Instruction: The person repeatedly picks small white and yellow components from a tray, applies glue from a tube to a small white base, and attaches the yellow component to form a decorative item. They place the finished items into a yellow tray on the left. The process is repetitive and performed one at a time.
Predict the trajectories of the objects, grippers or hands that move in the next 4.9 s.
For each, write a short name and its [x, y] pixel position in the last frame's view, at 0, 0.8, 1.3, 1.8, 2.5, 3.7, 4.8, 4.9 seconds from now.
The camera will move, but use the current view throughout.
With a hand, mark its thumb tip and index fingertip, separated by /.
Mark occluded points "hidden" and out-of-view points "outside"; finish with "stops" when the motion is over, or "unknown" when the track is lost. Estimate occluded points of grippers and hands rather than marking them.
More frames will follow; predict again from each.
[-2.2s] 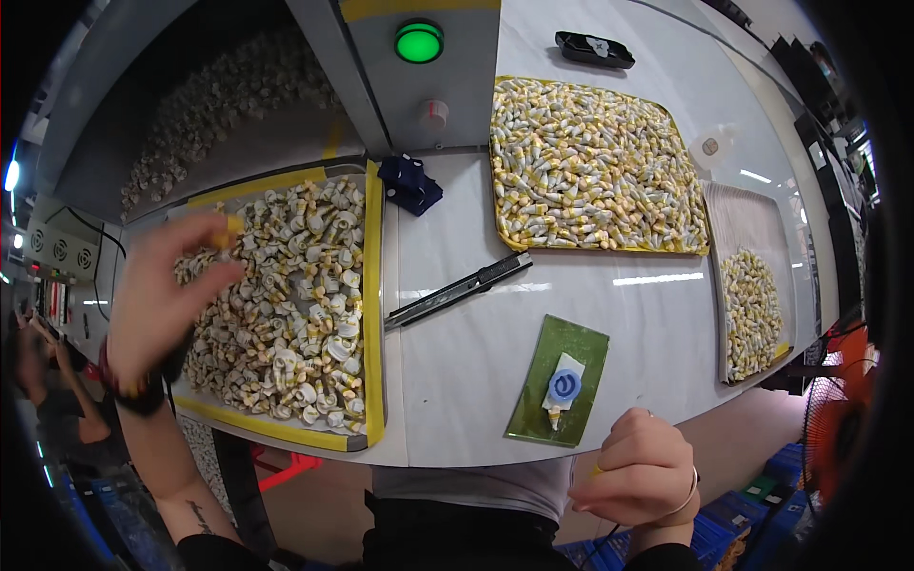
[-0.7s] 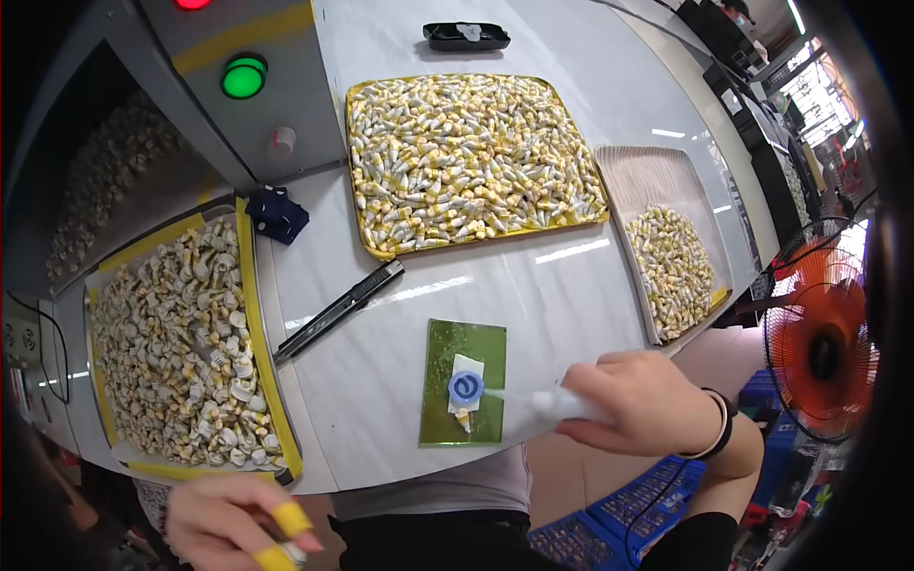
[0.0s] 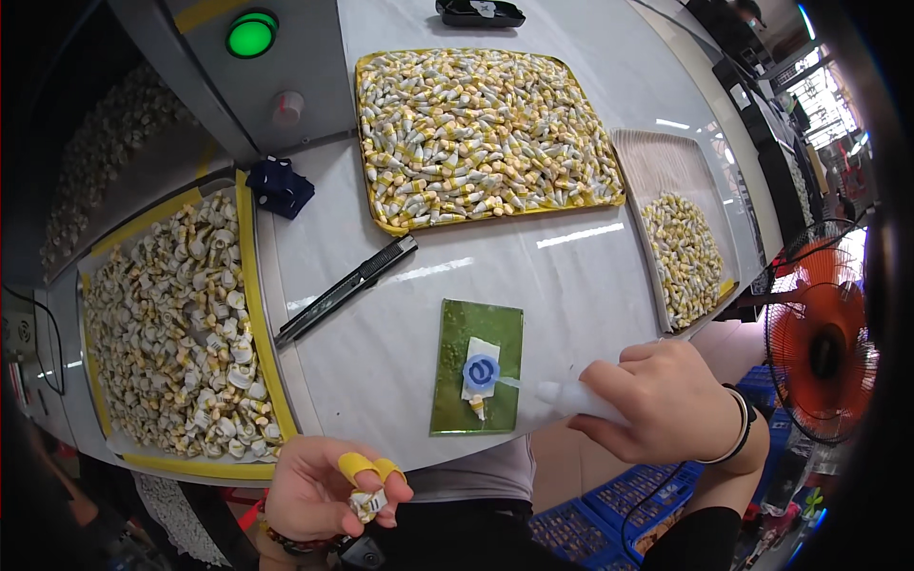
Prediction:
translucent white glue bottle: [577, 398] [579, 402] [578, 402] [629, 239] [613, 93] stops
white figurine torso: [367, 504] [337, 505] [332, 505] [371, 500] [387, 472] [396, 474] [445, 489] [446, 490]
left hand: [345, 530]/[363, 476] [289, 520]/[346, 489] [288, 515]/[348, 492] [338, 515]/[386, 478] [367, 487]/[396, 449] [352, 479]/[422, 457] [411, 470]/[446, 484] [416, 470]/[448, 486]
right hand: [581, 425]/[616, 398] [580, 430]/[623, 400] [578, 432]/[620, 403] [629, 246]/[616, 232] [614, 122]/[615, 110] [548, 393]/[511, 379] [487, 474]/[471, 473] [481, 484]/[465, 476]

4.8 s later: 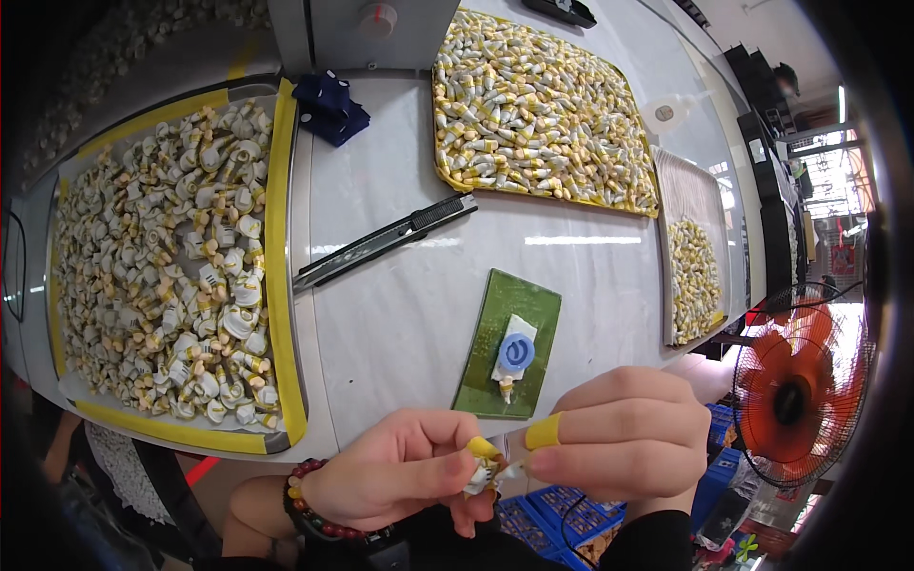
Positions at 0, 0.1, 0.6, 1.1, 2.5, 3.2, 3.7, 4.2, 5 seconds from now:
white figurine torso: [483, 475] [482, 476] [496, 485] [499, 489] [453, 494] [429, 499] [420, 498] [459, 511] [486, 506]
small white and yellow figurine arm: [514, 470] [506, 469] [503, 472] [506, 474] [468, 512] [446, 517] [438, 519] [487, 527] [512, 523]
small white and yellow figurine arm: hidden hidden hidden hidden hidden [546, 366] [532, 424] [510, 494] [499, 500]
left hand: [450, 454]/[479, 470] [454, 454]/[480, 472] [475, 468]/[492, 480] [481, 471]/[502, 482] [453, 523]/[454, 465] [413, 541]/[443, 471] [418, 538]/[433, 469] [453, 532]/[485, 483] [493, 519]/[489, 496]
right hand: [545, 459]/[536, 457] [541, 470]/[528, 461] [532, 470]/[517, 468] [539, 486]/[518, 469] [693, 274]/[693, 263] [575, 382]/[567, 357] [559, 390]/[535, 368] [519, 485]/[540, 483] [502, 497]/[533, 494]

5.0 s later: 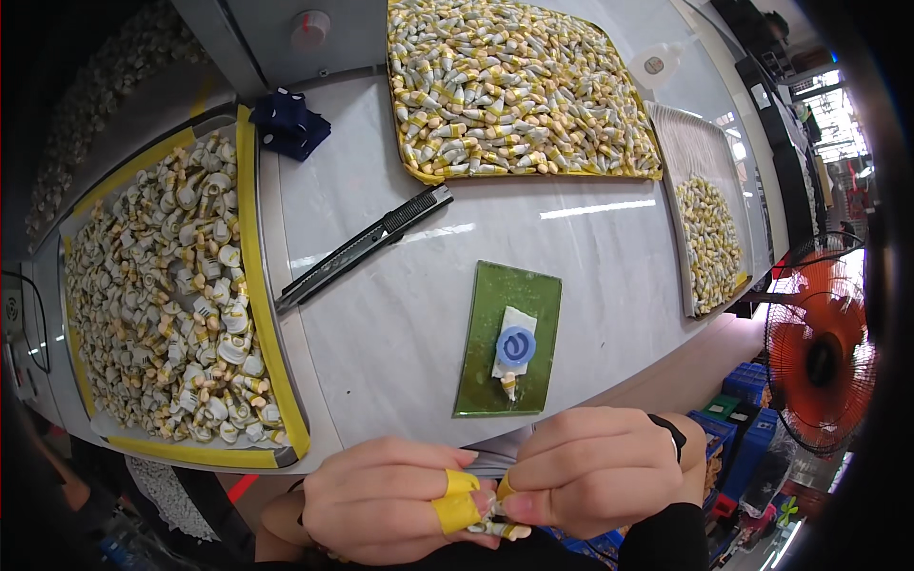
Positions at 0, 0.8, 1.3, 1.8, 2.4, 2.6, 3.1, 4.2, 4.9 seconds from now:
white figurine torso: [484, 514] [469, 497] [480, 503] [482, 506] [494, 507] [501, 511] hidden hidden hidden
small white and yellow figurine arm: [511, 531] [479, 524] [496, 531] [497, 533] [515, 534] [519, 533] hidden hidden hidden
small white and yellow figurine arm: [498, 507] [455, 509] [479, 513] [481, 514] [498, 518] [506, 520] hidden hidden hidden
left hand: [496, 525]/[482, 506] [480, 524]/[479, 472] [477, 531]/[488, 506] [476, 535]/[493, 506] [490, 529]/[494, 509] [496, 530]/[496, 505] [111, 244]/[105, 177] outside [402, 564]/[456, 531]
right hand: [503, 503]/[534, 500] [517, 500]/[518, 488] [495, 521]/[494, 505] [499, 527]/[496, 513] [518, 533]/[506, 514] [511, 533]/[509, 515] [567, 519]/[599, 469] [617, 137]/[617, 125] [612, 146]/[618, 138]

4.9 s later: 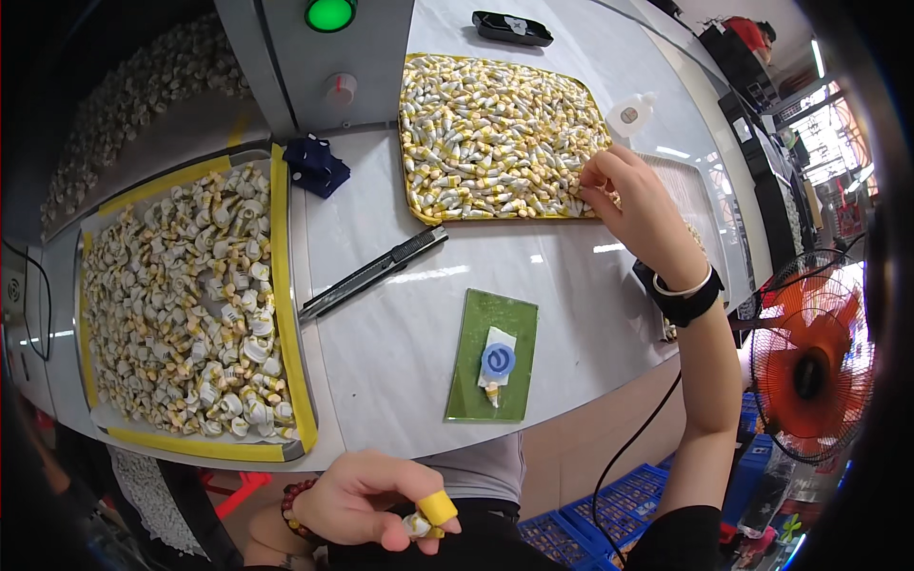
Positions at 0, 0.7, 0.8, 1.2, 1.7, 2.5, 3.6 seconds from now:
white figurine torso: [418, 525] [420, 514] [427, 509] [435, 491] [456, 482] [469, 496] [464, 499]
small white and yellow figurine arm: hidden hidden [560, 299] [510, 370] [513, 432] [472, 481] [487, 515]
left hand: [395, 546]/[446, 521] [411, 542]/[442, 498] [412, 537]/[444, 492] [415, 505]/[451, 475] [433, 484]/[469, 468] [452, 480]/[481, 489] [470, 525]/[470, 474]
right hand: [589, 191]/[594, 183] [609, 223]/[610, 213] [584, 301]/[572, 284] [551, 383]/[528, 358] [545, 433]/[524, 415] [501, 483]/[485, 479] [742, 319]/[755, 306]

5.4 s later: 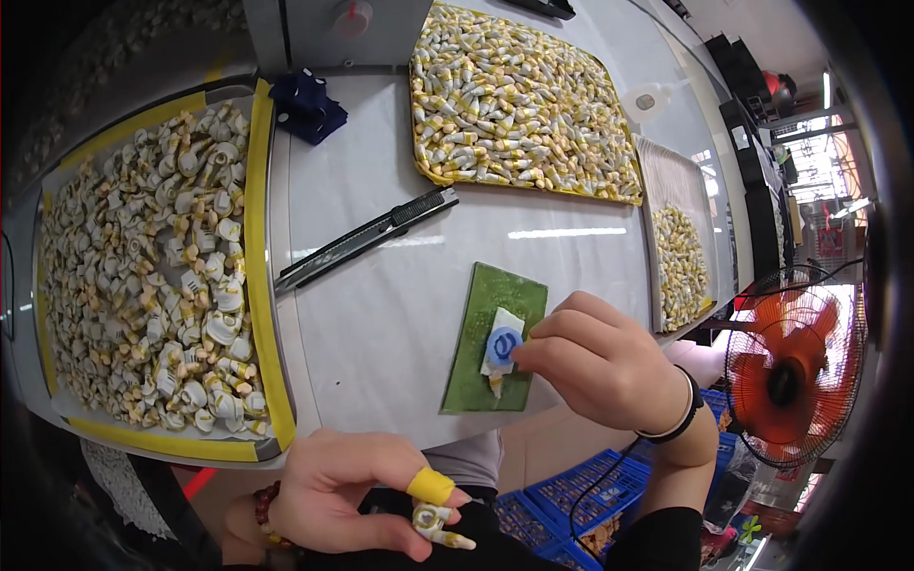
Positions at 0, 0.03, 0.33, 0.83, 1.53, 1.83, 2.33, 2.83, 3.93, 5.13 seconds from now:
white figurine torso: [430, 521] [429, 521] [433, 518] [461, 512] [470, 509] [467, 514] [475, 498] [332, 563] hidden hidden
white figurine torso: hidden hidden hidden hidden hidden hidden hidden hidden [58, 437] [430, 502]
small white and yellow figurine arm: [457, 541] [458, 541] [465, 538] [493, 522] [499, 516] [490, 523] [491, 524] hidden hidden hidden
small white and yellow figurine arm: hidden hidden [508, 354] [493, 500] [489, 495] [490, 499] [479, 508] hidden hidden hidden
left hand: [430, 551]/[447, 493] [431, 551]/[447, 492] [440, 540]/[447, 486] [468, 522]/[471, 486] [479, 523]/[475, 492] [475, 508]/[463, 473] [469, 526]/[482, 493] [347, 552]/[336, 531] [52, 440]/[93, 335] [414, 530]/[451, 479]
right hand: [548, 370]/[537, 352] [546, 371]/[535, 352] [544, 377]/[532, 353] [502, 488]/[527, 489] [487, 488]/[516, 484] [495, 501]/[511, 495] [494, 513]/[493, 497] [523, 522]/[530, 487] [660, 260]/[665, 240] [613, 199]/[613, 187]

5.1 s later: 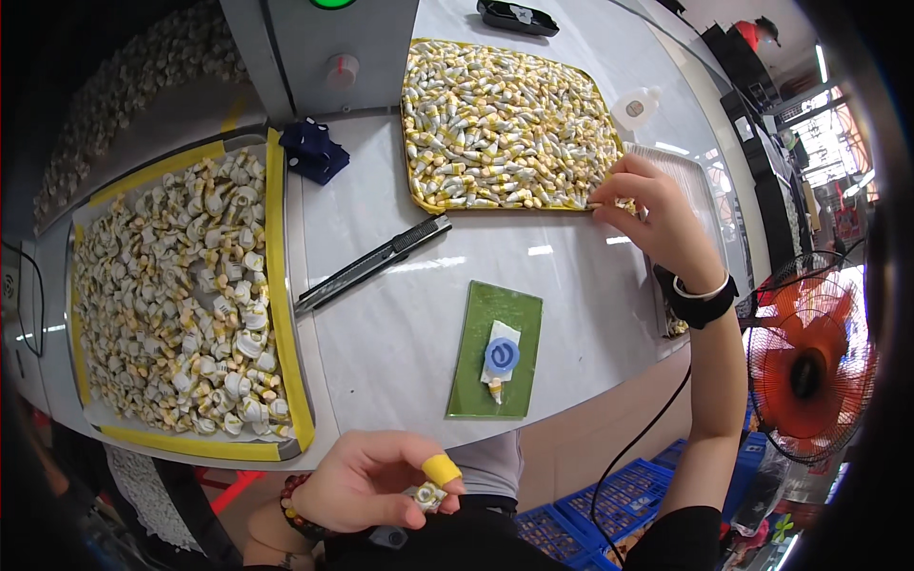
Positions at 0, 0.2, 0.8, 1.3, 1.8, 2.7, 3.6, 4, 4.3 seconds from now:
white figurine torso: [428, 497] [429, 499] [426, 501] [433, 473] [450, 483] [465, 495] [467, 502] [442, 507] [428, 499]
small white and yellow figurine arm: hidden hidden [528, 351] [509, 368] [461, 471] [462, 479] [484, 514] [463, 523] [444, 517]
left hand: [412, 521]/[450, 477] [414, 524]/[446, 479] [410, 525]/[447, 483] [404, 483]/[449, 457] [423, 474]/[465, 477] [446, 479]/[472, 489] [470, 517]/[467, 473] [443, 535]/[455, 484] [429, 529]/[441, 477]
right hand: [606, 210]/[605, 198] [623, 211]/[614, 205] [555, 360]/[545, 351] [547, 382]/[524, 362] [501, 459]/[486, 452] [496, 471]/[475, 469] [540, 495]/[528, 493] [672, 245]/[675, 234] [666, 250]/[673, 241]

